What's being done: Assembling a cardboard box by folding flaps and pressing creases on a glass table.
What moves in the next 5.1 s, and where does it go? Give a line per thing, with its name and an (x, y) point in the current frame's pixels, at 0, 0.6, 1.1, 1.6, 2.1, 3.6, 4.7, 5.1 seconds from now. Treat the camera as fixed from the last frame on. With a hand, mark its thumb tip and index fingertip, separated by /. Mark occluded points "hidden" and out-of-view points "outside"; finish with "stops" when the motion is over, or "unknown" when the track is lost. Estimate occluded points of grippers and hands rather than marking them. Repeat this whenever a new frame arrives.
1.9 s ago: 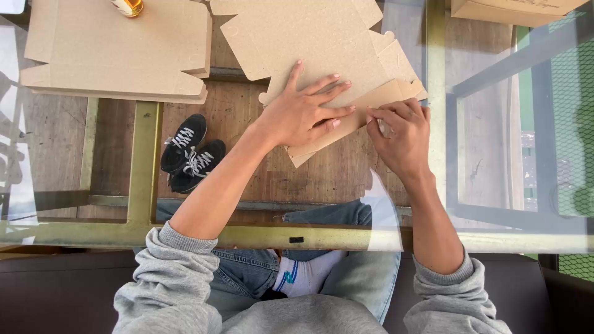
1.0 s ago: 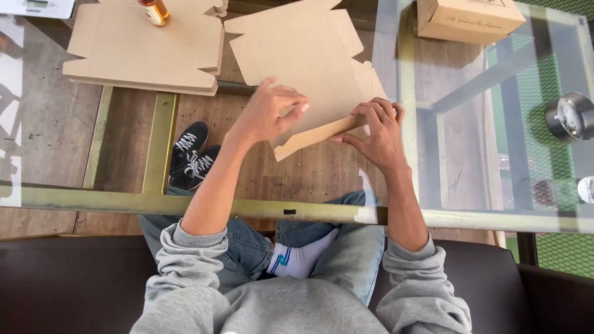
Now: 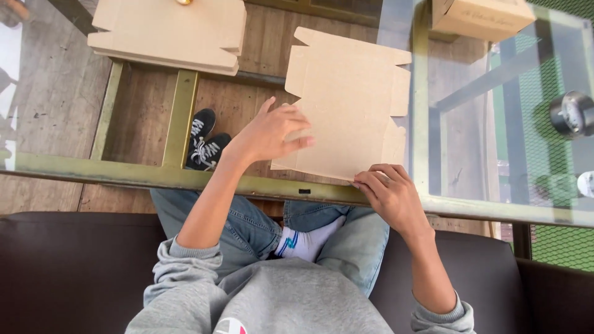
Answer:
brown cardboard box blank: (343, 107) (331, 146) (333, 155) (326, 150) (324, 152) (323, 138) (321, 134) (323, 132)
left hand: (313, 142)/(310, 131) (271, 243)/(278, 183) (286, 200)/(297, 193) (280, 204)/(290, 190) (279, 199)/(285, 191) (278, 180)/(270, 176) (302, 178)/(300, 148) (299, 174)/(309, 149)
right hand: (358, 182)/(357, 181) (359, 228)/(362, 226) (368, 235)/(371, 233) (388, 244)/(392, 204) (384, 223)/(380, 205) (361, 193)/(367, 182) (356, 168)/(389, 146) (335, 183)/(343, 154)

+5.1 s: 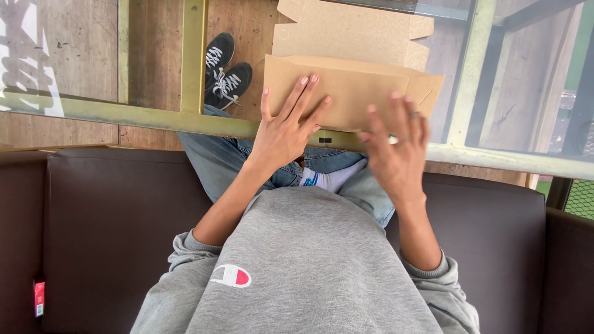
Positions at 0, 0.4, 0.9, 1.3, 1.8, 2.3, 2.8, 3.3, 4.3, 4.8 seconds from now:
left hand: (321, 122)/(333, 96) (330, 135)/(333, 98) (336, 147)/(332, 96) (336, 150)/(332, 96) (338, 155)/(340, 113) (338, 151)/(339, 110) (331, 144)/(326, 103) (347, 130)/(343, 120) (353, 109)/(371, 89) (359, 112)/(370, 90)
right hand: (359, 133)/(371, 102) (331, 154)/(345, 113) (329, 158)/(344, 111) (329, 159)/(344, 110) (328, 160)/(343, 111) (317, 165)/(338, 113) (323, 156)/(341, 112) (363, 128)/(380, 103) (366, 117)/(376, 102) (347, 144)/(349, 135)

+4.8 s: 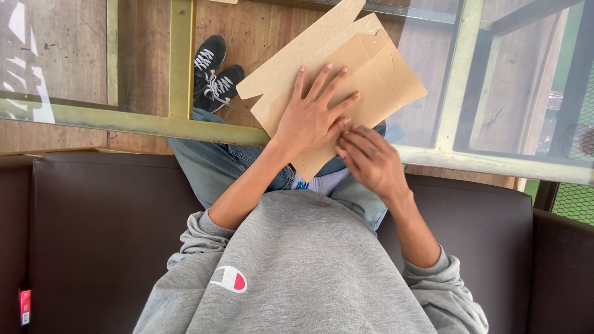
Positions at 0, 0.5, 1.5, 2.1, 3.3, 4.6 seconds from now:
brown cardboard box blank: (334, 88) (333, 86) (335, 83) outside outside outside
left hand: (348, 118)/(359, 96) (352, 121)/(358, 96) (352, 118)/(359, 95) (374, 15)/outside stops
right hand: (337, 150)/(338, 141) (365, 130)/(367, 126) (373, 120)/(375, 121) (408, 3)/(408, 4) (387, 16)/(387, 19) (374, 30)/(373, 40)

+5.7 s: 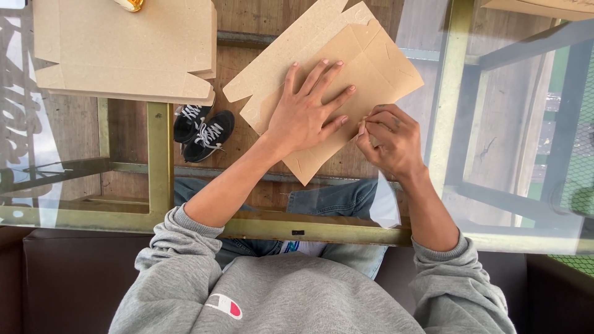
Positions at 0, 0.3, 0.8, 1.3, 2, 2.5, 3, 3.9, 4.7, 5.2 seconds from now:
right hand: (361, 123)/(363, 130) (343, 140)/(346, 148) (364, 119)/(366, 124) (371, 116)/(370, 121) (370, 116)/(370, 121) (349, 133)/(353, 137) (343, 144)/(346, 146) (344, 139)/(347, 143) (348, 136)/(350, 142) (362, 123)/(363, 127)

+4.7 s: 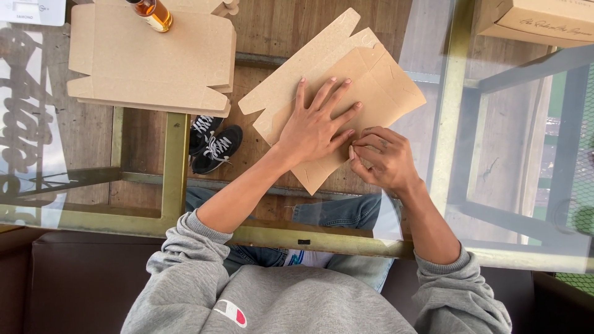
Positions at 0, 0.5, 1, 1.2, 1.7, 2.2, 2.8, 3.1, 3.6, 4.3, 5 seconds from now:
right hand: (354, 149)/(355, 154) (367, 136)/(368, 141) (364, 139)/(366, 142) (377, 128)/(378, 131) (370, 139)/(369, 143) (355, 146)/(358, 153) (349, 154)/(354, 158) (366, 139)/(367, 144) (351, 154)/(353, 158) (354, 149)/(357, 155) (361, 141)/(363, 148)

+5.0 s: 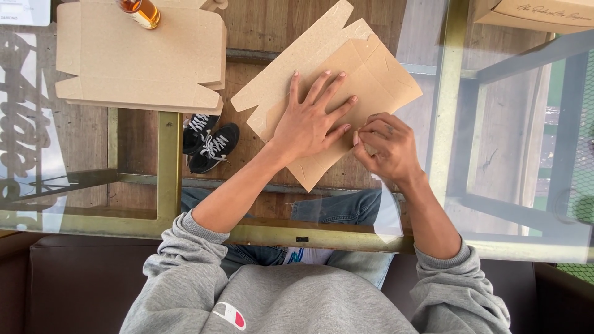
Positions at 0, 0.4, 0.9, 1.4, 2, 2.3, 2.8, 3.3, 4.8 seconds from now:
right hand: (357, 135)/(359, 143) (355, 136)/(358, 142) (370, 125)/(372, 132) (355, 135)/(357, 140) (353, 137)/(354, 143) (365, 127)/(364, 134) (340, 151)/(343, 155) (359, 136)/(361, 141) (382, 119)/(381, 124)

